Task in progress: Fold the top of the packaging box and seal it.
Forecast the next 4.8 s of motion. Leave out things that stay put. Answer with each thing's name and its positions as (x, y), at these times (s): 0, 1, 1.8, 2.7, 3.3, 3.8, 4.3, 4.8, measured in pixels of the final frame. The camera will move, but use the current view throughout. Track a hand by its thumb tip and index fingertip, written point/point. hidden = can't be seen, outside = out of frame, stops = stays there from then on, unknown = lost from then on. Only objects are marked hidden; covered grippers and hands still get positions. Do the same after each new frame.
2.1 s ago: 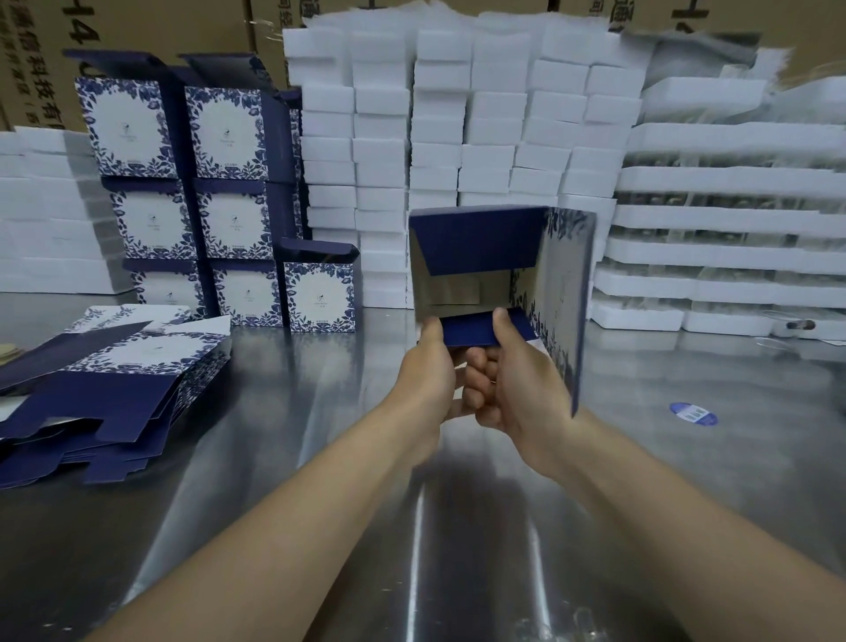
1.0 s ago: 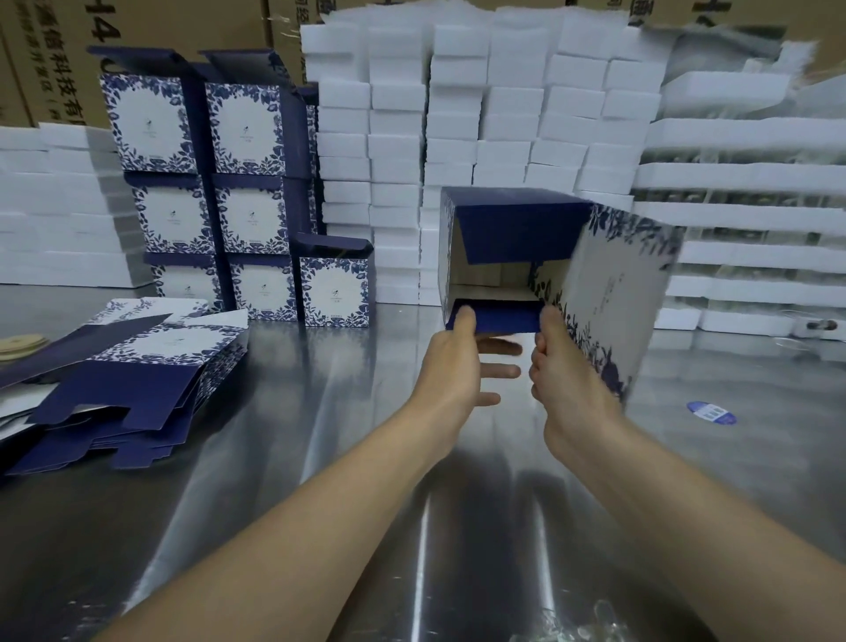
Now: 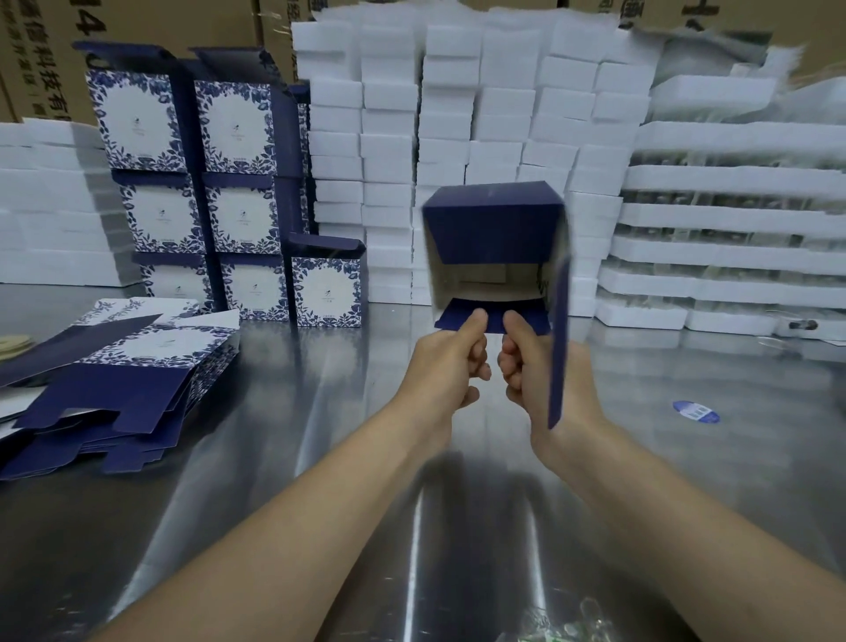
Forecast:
navy and white floral box: (496, 258) (488, 260) (465, 303) (480, 348) (487, 354) (478, 367) stops
left hand: (486, 313)/(478, 355) (449, 314)/(449, 348) (398, 279)/(414, 318) (437, 286)/(447, 307) (481, 324)/(482, 317) (483, 330)/(483, 323) (473, 329)/(476, 323) (461, 329)/(466, 319)
right hand: (511, 325)/(504, 348) (524, 325)/(532, 364) (492, 351)/(518, 264) (527, 300)/(527, 318) (513, 328)/(508, 321) (500, 335)/(493, 325) (488, 334)/(486, 325) (496, 331)/(493, 323)

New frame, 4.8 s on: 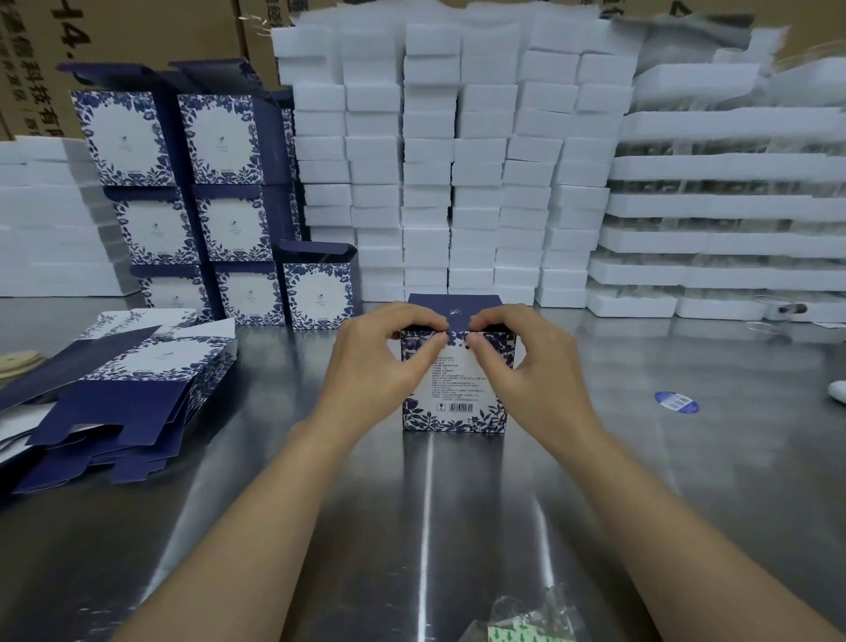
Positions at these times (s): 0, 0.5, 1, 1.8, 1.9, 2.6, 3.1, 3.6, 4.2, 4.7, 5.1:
navy and white floral box: (455, 367) (455, 367) (456, 365) (455, 365) (453, 364) (452, 363) (451, 358) (455, 348) stops
left hand: (440, 336)/(445, 325) (439, 334)/(442, 325) (434, 333)/(431, 319) (427, 333)/(424, 319) (426, 336)/(422, 318) (416, 335)/(413, 321) (410, 318)/(409, 308) (421, 365)/(430, 289) (453, 339)/(454, 306) (455, 334)/(456, 326) (455, 331)/(455, 330)
right hand: (474, 336)/(471, 329) (479, 336)/(476, 326) (486, 336)/(485, 327) (493, 335)/(493, 332) (495, 338)/(494, 327) (501, 340)/(500, 332) (506, 318)/(508, 298) (508, 365)/(498, 288) (478, 344)/(475, 307) (468, 335)/(464, 327) (469, 333)/(463, 331)

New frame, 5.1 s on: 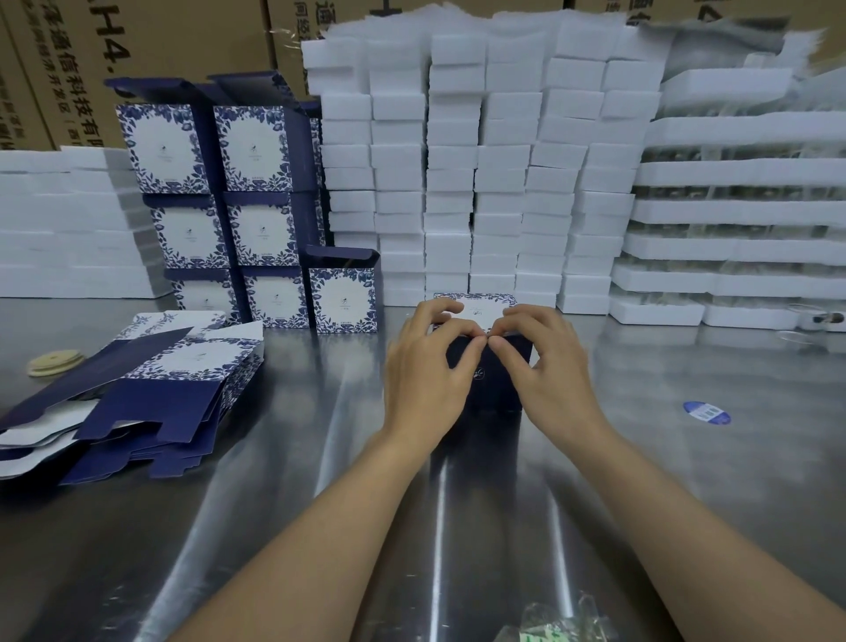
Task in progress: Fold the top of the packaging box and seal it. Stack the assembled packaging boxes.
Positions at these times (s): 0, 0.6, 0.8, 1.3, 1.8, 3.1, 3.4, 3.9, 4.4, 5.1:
navy and white floral box: (478, 355) (479, 353) (478, 353) (479, 353) (479, 353) (446, 337) (461, 347) (426, 344) (341, 142) (343, 223)
left hand: (481, 337)/(481, 336) (470, 336)/(472, 330) (462, 334)/(464, 331) (447, 334)/(450, 336) (442, 334)/(446, 332) (486, 329)/(514, 256) (478, 319)/(484, 307) (476, 333)/(448, 307) (382, 111)/(360, 100) (371, 213)/(352, 170)
right hand: (495, 339)/(489, 337) (507, 340)/(505, 339) (511, 340)/(511, 338) (522, 341)/(518, 342) (532, 338)/(529, 336) (452, 406)/(489, 277) (458, 379)/(512, 284) (492, 372)/(524, 300) (470, 406)/(475, 337) (465, 415)/(464, 351)

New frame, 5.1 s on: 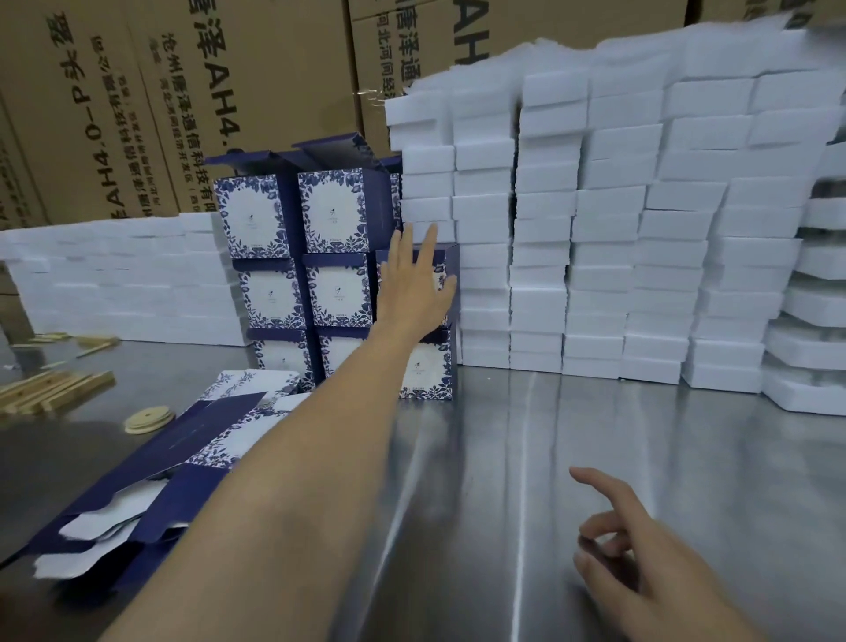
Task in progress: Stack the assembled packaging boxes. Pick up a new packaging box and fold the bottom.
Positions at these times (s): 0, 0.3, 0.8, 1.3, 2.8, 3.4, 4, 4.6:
navy and white floral box: (419, 285) (409, 299) stops
flat navy floral box blank: (198, 450) (198, 450) (138, 528) (509, 345) (608, 526) (668, 557) (650, 504) (652, 511)
left hand: (449, 274)/(430, 228) (372, 335)/(366, 304) (307, 444)/(264, 445) (398, 298)/(421, 300) (565, 441)/(450, 342) (548, 460)/(523, 421) (513, 392)/(511, 405) (505, 403)/(524, 397)
right hand: (569, 556)/(569, 473) (572, 563)/(560, 494) (577, 575)/(556, 522) (726, 424)/(648, 434) (684, 393)/(575, 433) (697, 475)/(672, 452) (738, 403)/(686, 448) (729, 415)/(661, 402)

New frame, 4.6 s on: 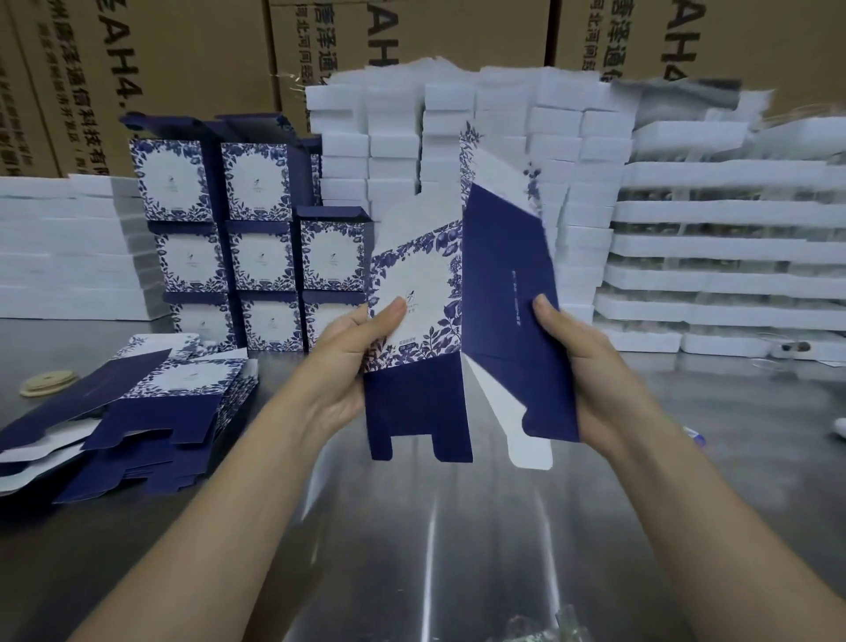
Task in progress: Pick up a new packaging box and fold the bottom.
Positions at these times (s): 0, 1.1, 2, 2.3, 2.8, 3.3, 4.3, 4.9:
flat navy floral box blank: (465, 302) (558, 230) (497, 304) (496, 299) (476, 309) (450, 318) (433, 312) (462, 307)
left hand: (407, 308)/(420, 309) (357, 314)/(361, 303) (464, 343)/(459, 380) (472, 359)/(466, 396) (449, 353)/(433, 384) (455, 365)/(448, 398) (453, 359)/(435, 389) (416, 332)/(404, 368)
right hand: (531, 303)/(501, 306) (545, 303)/(534, 321) (469, 360)/(467, 381) (471, 371)/(473, 398) (485, 365)/(490, 387) (464, 367)/(470, 394) (488, 366)/(491, 387) (509, 354)/(502, 376)

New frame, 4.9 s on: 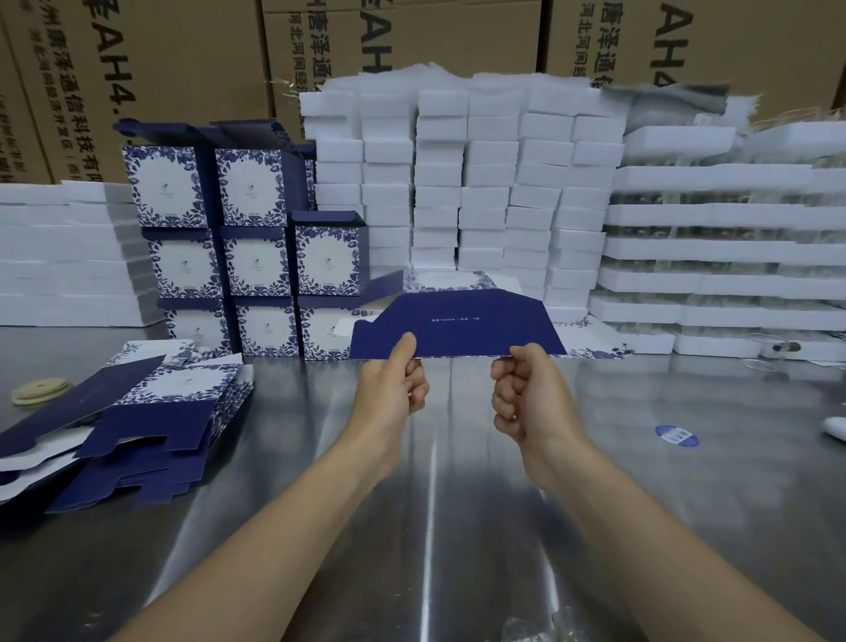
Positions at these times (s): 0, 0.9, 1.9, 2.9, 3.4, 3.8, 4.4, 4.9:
flat navy floral box blank: (456, 311) (434, 388) (442, 391) (507, 364) (482, 347) (477, 347) (473, 341) (468, 351)
left hand: (411, 336)/(399, 373) (384, 386)/(413, 339) (405, 383)/(379, 414) (463, 370)/(451, 403) (437, 371)/(431, 395) (436, 366)/(429, 394) (457, 375)/(445, 405) (443, 376)/(437, 400)
right hand: (503, 357)/(496, 379) (547, 329)/(505, 374) (510, 394)/(513, 412) (464, 383)/(483, 398) (479, 374)/(484, 390) (496, 377)/(504, 391) (475, 381)/(478, 399) (483, 383)/(494, 400)

